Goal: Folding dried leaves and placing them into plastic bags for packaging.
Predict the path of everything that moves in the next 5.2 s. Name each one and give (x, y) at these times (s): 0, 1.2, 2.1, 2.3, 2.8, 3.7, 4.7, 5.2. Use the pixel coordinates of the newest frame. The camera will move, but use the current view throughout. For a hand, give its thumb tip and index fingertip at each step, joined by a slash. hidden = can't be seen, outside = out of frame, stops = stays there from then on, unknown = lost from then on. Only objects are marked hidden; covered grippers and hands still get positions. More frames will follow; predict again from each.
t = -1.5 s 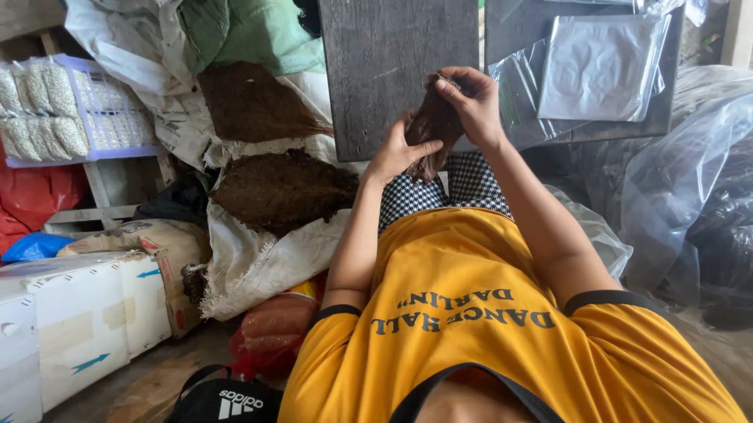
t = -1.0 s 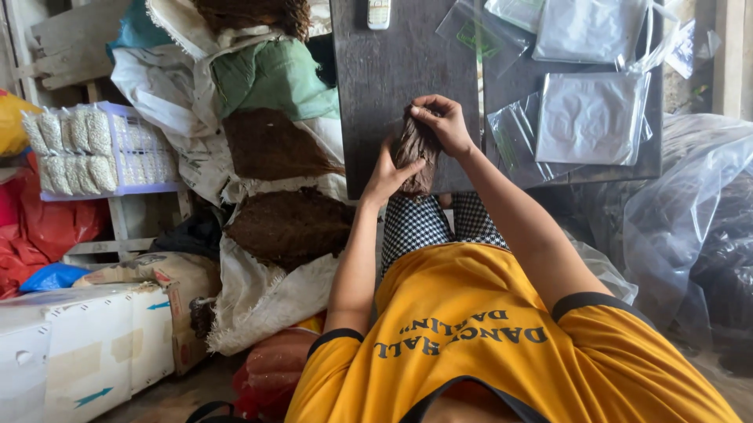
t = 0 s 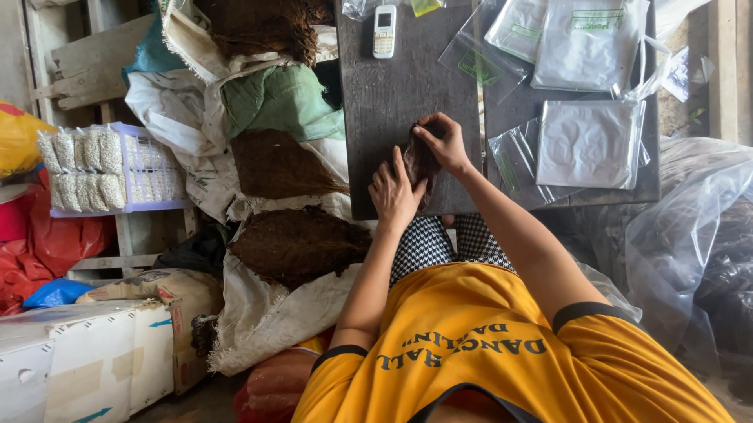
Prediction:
clear plastic bag: hidden hidden (525, 165) (501, 151) (522, 143) (504, 141) (428, 167) (411, 149)
left hand: (425, 183)/(395, 148) (435, 168)/(438, 142) (509, 171)/(513, 158) (508, 169)/(474, 138) (501, 151)/(500, 147) (484, 143)/(484, 144) (380, 162)/(389, 159) (351, 151)/(359, 153)
right hand: (410, 129)/(416, 121) (483, 135)/(486, 130) (551, 173)/(555, 173) (475, 227)/(473, 219) (495, 169)/(512, 151) (503, 168)/(524, 135) (478, 182)/(481, 176) (487, 147)/(479, 134)

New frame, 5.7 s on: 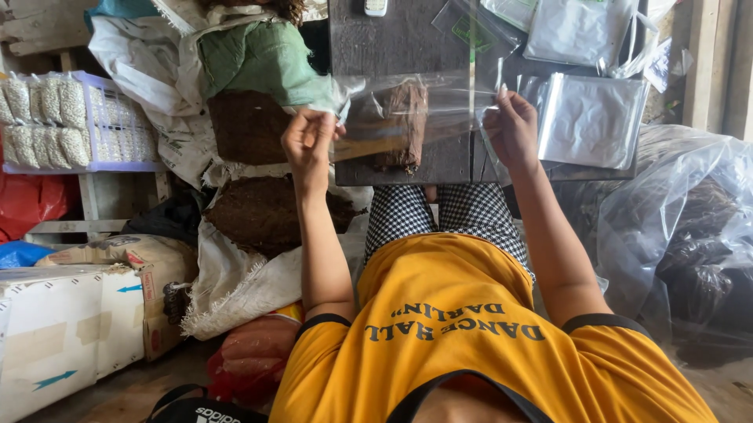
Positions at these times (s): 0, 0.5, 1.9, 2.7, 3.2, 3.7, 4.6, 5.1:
clear plastic bag: (412, 112) (403, 144) (422, 158) (429, 181) (427, 121) (442, 152) (448, 126) (477, 124)
left hand: (331, 115)/(335, 121) (442, 152)/(439, 134) (438, 141)/(439, 122) (448, 150)/(443, 152) (455, 142)/(450, 145) (431, 127)/(426, 150) (421, 148)/(434, 121) (487, 175)/(517, 162)
right hand: (502, 89)/(498, 100) (431, 147)/(426, 140) (465, 148)/(463, 158) (455, 153)/(463, 170) (442, 156)/(456, 156) (457, 144)/(469, 146) (464, 150)/(468, 140) (529, 137)/(485, 103)

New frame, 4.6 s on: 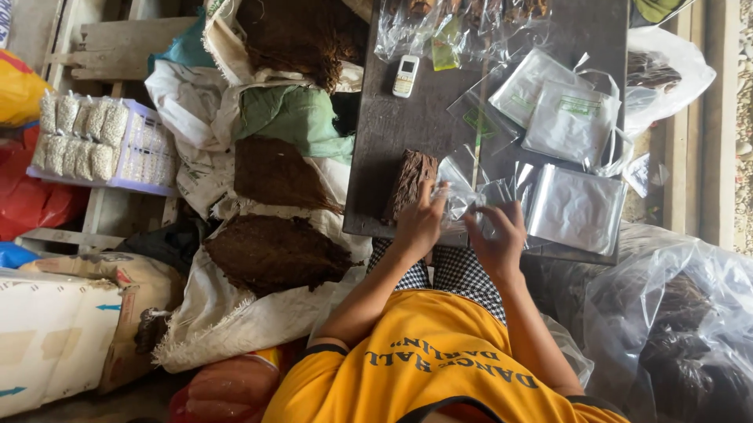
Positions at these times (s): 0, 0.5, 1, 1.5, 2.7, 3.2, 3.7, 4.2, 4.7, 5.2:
folded dried leaf bundle: (411, 184) (411, 184) (411, 184) (411, 184) (443, 196) (442, 209) (457, 207) (456, 213) (459, 194) (445, 202)
clear plastic bag: (465, 188) (498, 184) (522, 204) (510, 149) (450, 153) stops
left hand: (431, 209)/(445, 188) (489, 239)/(517, 231) (488, 188)/(485, 171) (449, 125)/(443, 122) (445, 222)/(433, 196) (424, 197)/(423, 198) (452, 201)/(456, 205) (454, 211)/(469, 220) (475, 274)/(471, 215) (440, 225)/(447, 212)
right hand: (469, 216)/(474, 207) (528, 210)/(493, 177) (537, 181)/(529, 150) (528, 214)/(529, 205) (478, 195)/(451, 179) (488, 195)/(451, 186) (508, 195)/(464, 185) (488, 192)/(494, 176) (473, 179)/(478, 170) (495, 183)/(475, 176)

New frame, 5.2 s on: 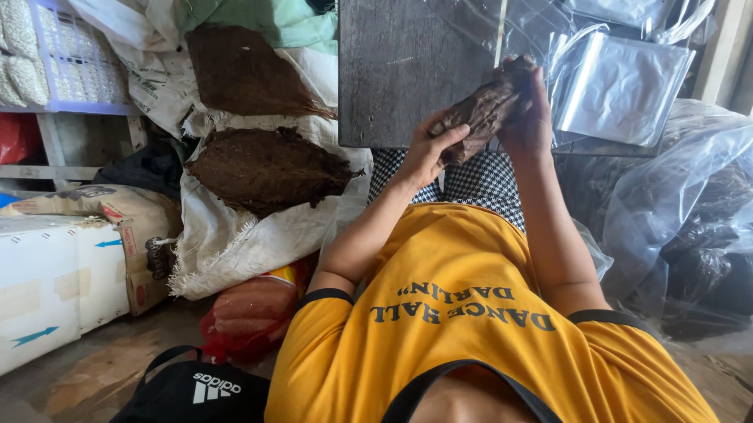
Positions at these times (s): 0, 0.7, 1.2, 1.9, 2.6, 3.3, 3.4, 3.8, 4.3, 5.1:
folded dried leaf bundle: (485, 112) (451, 107) (398, 109) (418, 62) (478, 69) outside outside hidden hidden hidden
clear plastic bag: (506, 29) (513, 21) (424, 44) (410, 56) (475, 93) outside outside outside hidden hidden
left hand: (465, 134)/(471, 115) (425, 147)/(441, 125) (393, 138)/(390, 118) (416, 106)/(410, 80) (462, 123)/(469, 103) (427, 33)/(420, 35) outside outside outside (330, 167)/(328, 162)
right hand: (541, 70)/(511, 61) (534, 47)/(521, 53) (448, 84)/(418, 41) (433, 116)/(382, 91) (449, 76)/(459, 57) outside (449, 19)/(458, 14) (466, 5)/(467, 8) (460, 10)/(463, 10) (445, 30)/(439, 34)

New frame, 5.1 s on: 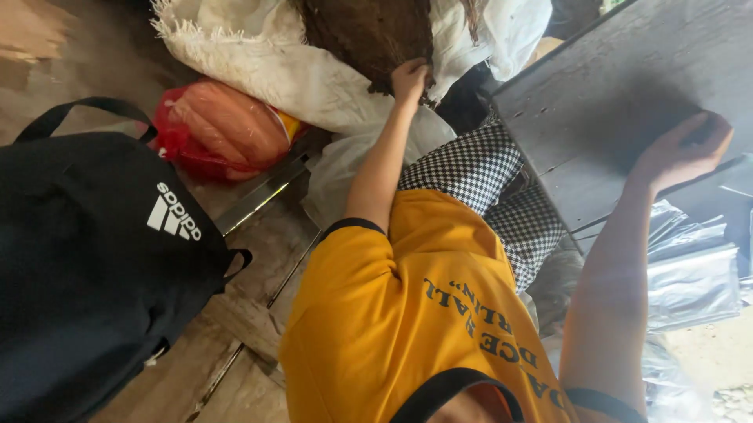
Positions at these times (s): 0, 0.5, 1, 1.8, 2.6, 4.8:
broad smooth dried brown leaf: (473, 14) outside outside (641, 130) (640, 150) (640, 150)
wrinkled oval dried brown leaf: (367, 33) (367, 33) (367, 33) (367, 33) (363, 31) outside
left hand: (426, 65)/(429, 58) outside/(477, 8) outside (550, 131)/(595, 148) (412, 73)/(409, 62) outside
right hand: (711, 119)/(701, 114) (719, 111)/(716, 106) (724, 119)/(721, 114) (703, 232)/outside (667, 267)/(654, 271) (717, 300)/(722, 257)

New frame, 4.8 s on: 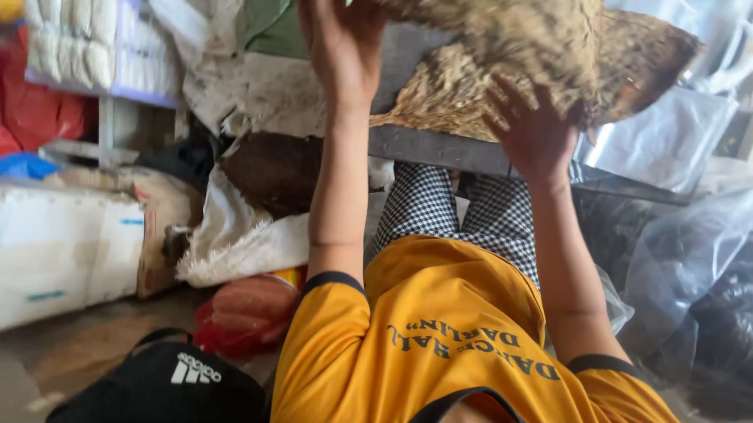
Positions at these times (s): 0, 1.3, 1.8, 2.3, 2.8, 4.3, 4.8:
broad smooth dried brown leaf: (529, 82) (535, 93) (526, 101) (495, 100) (526, 98) (494, 82) (494, 82)
wrinkled oval dried brown leaf: (518, 29) (546, 80) (528, 88) (490, 100) (532, 96) (499, 76) (499, 77)
left hand: outside (403, 115)/(396, 113) (393, 141)/(380, 129) (465, 164)/(491, 169) (420, 128)/(410, 122) (469, 123)/(500, 88) (457, 123)/(501, 90)
right hand: (576, 107)/(534, 86) (637, 106)/(672, 114) (629, 89)/(644, 82) (604, 79)/(612, 60) (608, 115)/(631, 107) (465, 149)/(472, 118) (553, 94)/(548, 86)

